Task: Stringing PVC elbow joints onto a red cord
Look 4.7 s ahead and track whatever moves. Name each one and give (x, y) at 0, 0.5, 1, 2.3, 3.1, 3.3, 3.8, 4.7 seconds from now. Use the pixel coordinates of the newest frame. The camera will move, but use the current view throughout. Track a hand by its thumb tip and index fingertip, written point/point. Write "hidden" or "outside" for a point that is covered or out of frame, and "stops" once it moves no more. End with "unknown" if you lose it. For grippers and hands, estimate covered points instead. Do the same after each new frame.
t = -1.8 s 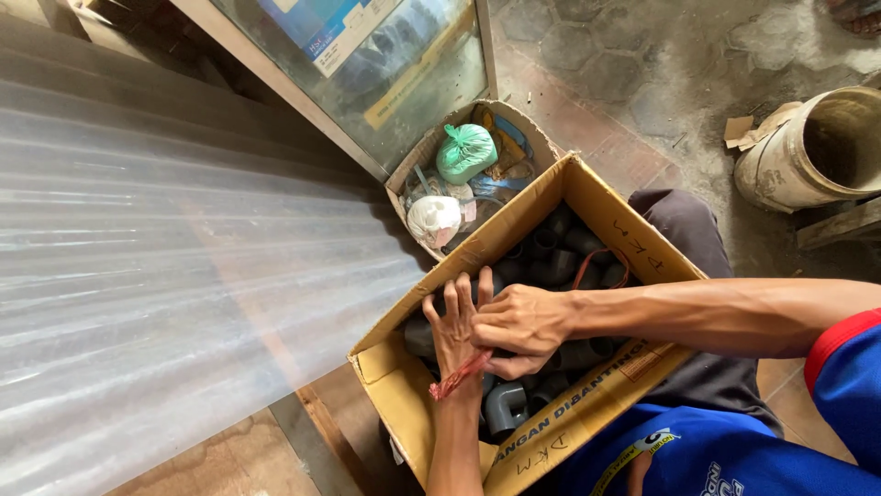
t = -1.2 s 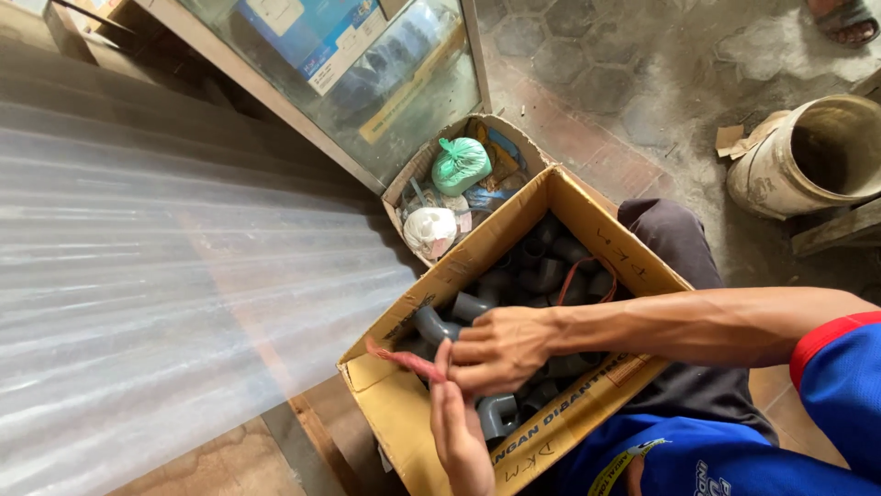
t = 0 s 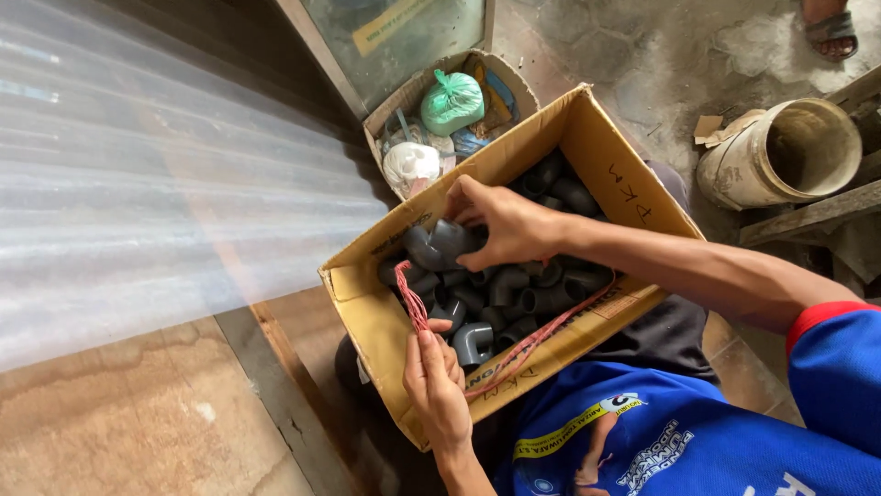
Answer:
red cord: (461, 386) (451, 313) (502, 377) (542, 331) (469, 233) (502, 235) (470, 267) (445, 313)
gray PVC elbow joint: (440, 245) (476, 245) (459, 300) (449, 310) (507, 300) hidden hidden hidden
left hand: (425, 334)/(453, 330) (452, 336)/(480, 343) (423, 328)/(464, 337) (484, 325)/(449, 310) (523, 305)/(497, 286) (548, 281)/(517, 247) (558, 341)/(518, 292) (447, 345)/(438, 335)
right hand: (462, 262)/(451, 216) (453, 229)/(448, 245) (451, 305)/(440, 289) (452, 270)/(488, 303) (474, 265)/(492, 309) (528, 279)/(565, 318) (516, 312)/(530, 328) (428, 272)/(419, 226)

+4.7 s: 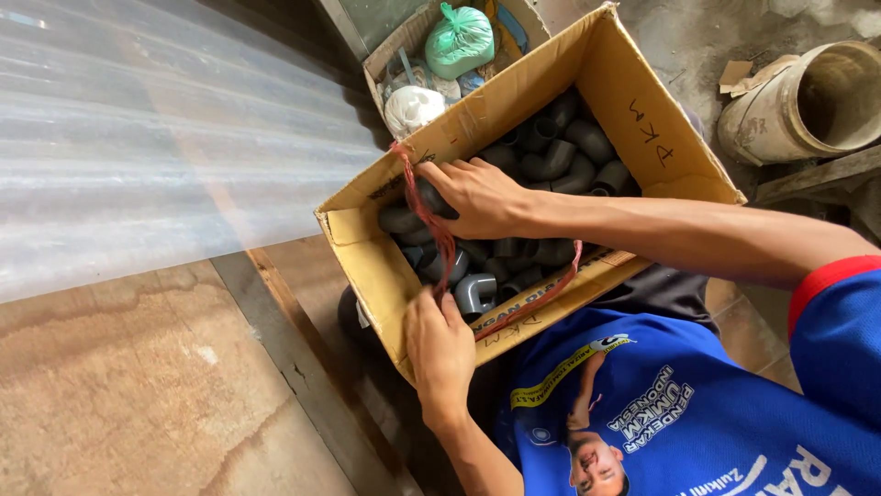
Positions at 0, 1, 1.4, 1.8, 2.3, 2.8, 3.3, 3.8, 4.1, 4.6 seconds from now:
red cord: (446, 262) (441, 296) (449, 318) (524, 297) (521, 285) (498, 285) (465, 181) (425, 161) (419, 263) (409, 259)
gray PVC elbow joint: (429, 197) (447, 177) (470, 158) (447, 218) (431, 226) (427, 237) (441, 255) (531, 245) (587, 190) (558, 217)
left hand: (448, 294)/(438, 284) (397, 219)/(404, 213) (398, 262)/(414, 255) (467, 218)/(408, 199) (437, 240)/(443, 241) (437, 255)/(434, 249) (468, 262)/(434, 245) (547, 244)/(525, 227) (567, 241)/(531, 213) (378, 281)/(384, 263)
right hand: (429, 219)/(420, 171) (446, 158)/(437, 161) (454, 133)/(448, 154) (443, 191)/(431, 199) (456, 144)/(467, 186) (488, 119)/(499, 150) (450, 132)/(442, 185) (457, 168)/(455, 214) (478, 252)/(488, 292) (451, 301)/(476, 304)

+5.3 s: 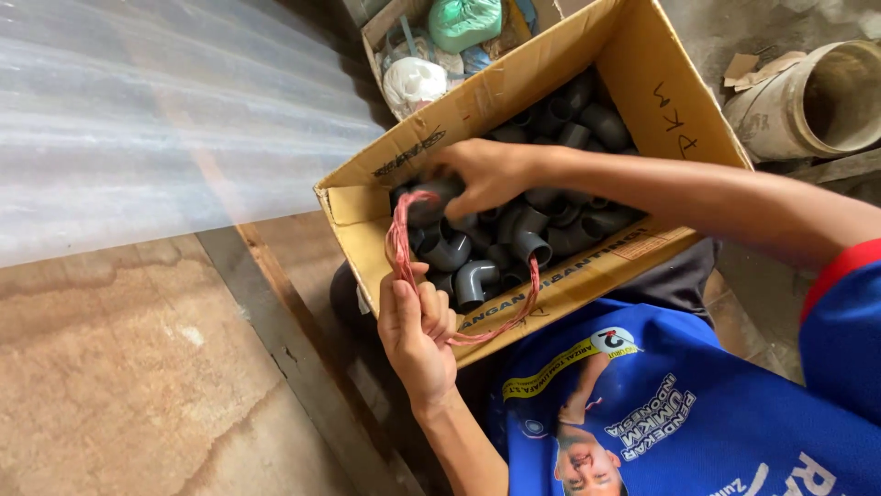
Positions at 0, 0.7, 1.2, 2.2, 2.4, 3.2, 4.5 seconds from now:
red cord: (403, 269) (430, 253) (440, 255) (522, 312) (511, 302) (444, 168) (394, 298)
gray PVC elbow joint: (434, 200) (475, 205) (482, 161) (457, 242) (459, 250) (480, 264) (516, 261)
left hand: (400, 286)/(425, 266) (424, 281)/(451, 279) (431, 271)/(458, 273) (416, 277)/(446, 295) (429, 287)/(458, 280) (490, 285)/(450, 243) (369, 292)/(380, 248)
right hand: (451, 214)/(428, 184) (476, 222)/(458, 219) (490, 178)/(452, 170) (483, 252)/(482, 241) (501, 194)/(499, 205) (454, 237)/(441, 247) (451, 318)/(450, 321)

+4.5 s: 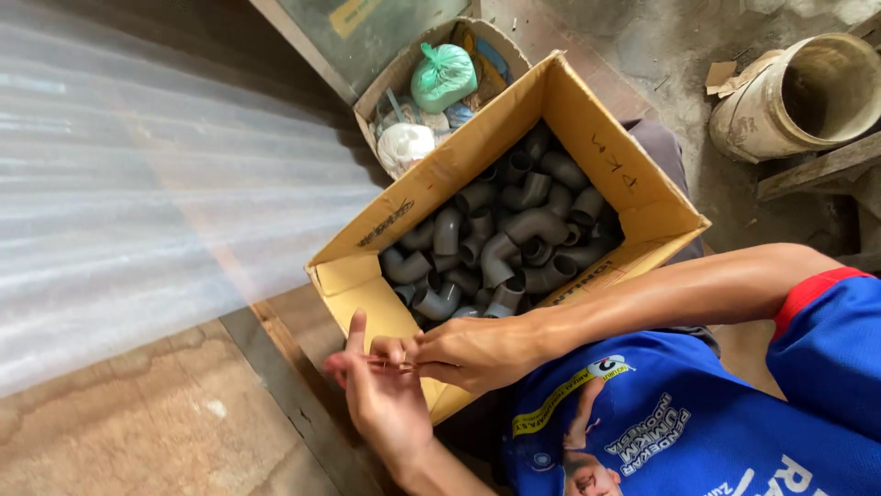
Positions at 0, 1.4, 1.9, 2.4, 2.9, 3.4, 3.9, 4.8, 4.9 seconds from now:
red cord: (372, 362) (422, 305) (482, 373) (421, 250) (387, 254) (398, 227) (392, 265) (368, 307) (363, 307)
gray PVC elbow joint: hidden (430, 250) (424, 321) (411, 324) (429, 326) (434, 311) (470, 318) stops
gray PVC elbow joint: hidden hidden hidden hidden hidden hidden hidden (450, 238) (426, 264)
left hand: (347, 362)/(360, 318) (411, 327)/(444, 332) (402, 335)/(426, 335) (399, 348)/(419, 324) (449, 344)/(435, 313) (450, 324)/(423, 304) (438, 331)/(415, 283) (379, 334)/(407, 322) (377, 336)/(405, 324)
right hand: (423, 375)/(426, 377) (449, 257)/(403, 249) (430, 342)/(395, 319) (413, 189)/(428, 190) (403, 296)/(410, 300) (418, 257)/(410, 274) (415, 297)/(411, 309) (448, 262)/(440, 237) (432, 263)/(413, 248)

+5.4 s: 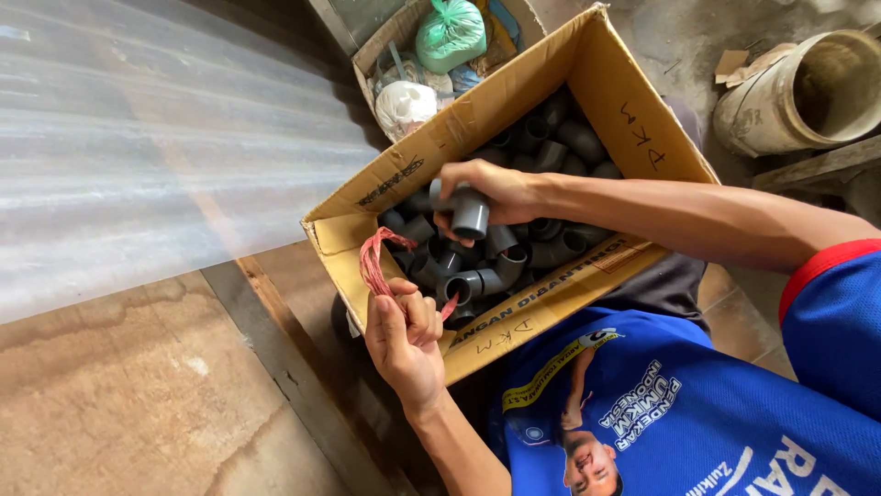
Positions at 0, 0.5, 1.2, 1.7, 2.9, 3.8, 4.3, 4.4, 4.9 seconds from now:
red cord: (372, 262) (380, 254) (429, 250) (451, 266) hidden (362, 241) (365, 251) (370, 249) (401, 250)
gray PVC elbow joint: (463, 207) (448, 214) (437, 207) (431, 200) (423, 299) (447, 317) stops
gray PVC elbow joint: hidden hidden hidden hidden hidden hidden (454, 217) (447, 218) (448, 185)
left hand: (382, 300)/(412, 287) (392, 289)/(425, 277) (439, 294)/(471, 294) (454, 311)/(467, 336) (483, 313)/(453, 273) (370, 313)/(395, 304) (377, 311)/(402, 305) (382, 310)/(407, 306) (413, 304)/(440, 298)
right hand: (441, 196)/(430, 207) (423, 182)/(431, 217) (431, 170)/(430, 203) (424, 179)/(450, 181) (484, 350)/(521, 319) (422, 230)/(392, 227) (468, 192)/(471, 219) (465, 194)/(468, 221) (471, 168)/(475, 198)

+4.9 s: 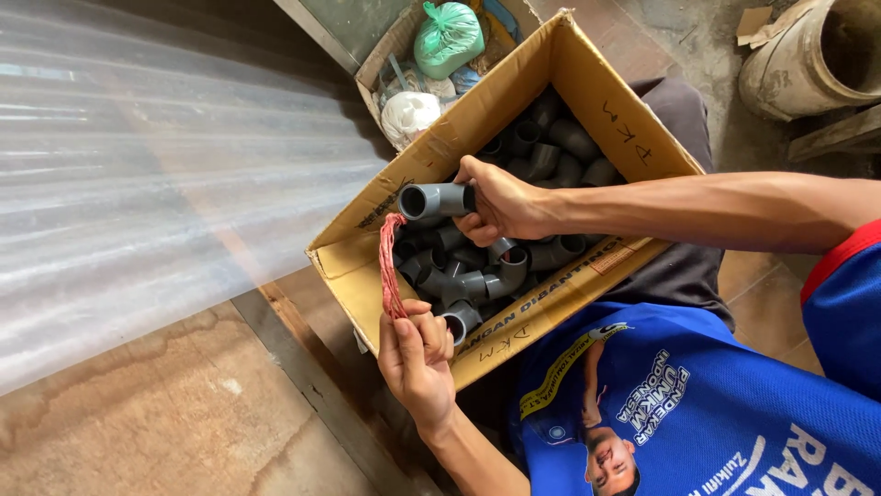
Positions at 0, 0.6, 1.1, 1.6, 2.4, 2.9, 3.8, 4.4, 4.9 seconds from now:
red cord: (388, 271) (382, 261) (398, 256) (422, 279) (445, 284) (400, 275) (348, 265) (380, 247) (428, 248)
gray PVC elbow joint: (435, 201) (440, 196) (434, 194) (436, 201) (423, 305) (430, 312) (443, 326) stops
gray PVC elbow joint: hidden hidden hidden hidden hidden hidden (432, 240) (465, 147) (462, 175)
left hand: (403, 321)/(429, 313) (394, 324)/(422, 315) (406, 317)/(434, 310) (421, 310)/(450, 307) (442, 326)/(430, 294) (418, 334)/(447, 326) (380, 330)/(403, 317) (392, 315)/(419, 311) (429, 284)/(450, 274)
right hand: (456, 182)/(463, 210) (462, 176)/(464, 205) (463, 167)/(445, 186) (469, 175)/(432, 178) (467, 292)/(499, 299) (349, 338)/(407, 359) (456, 253)/(425, 231) (468, 152)/(425, 142) (463, 189)/(442, 157)

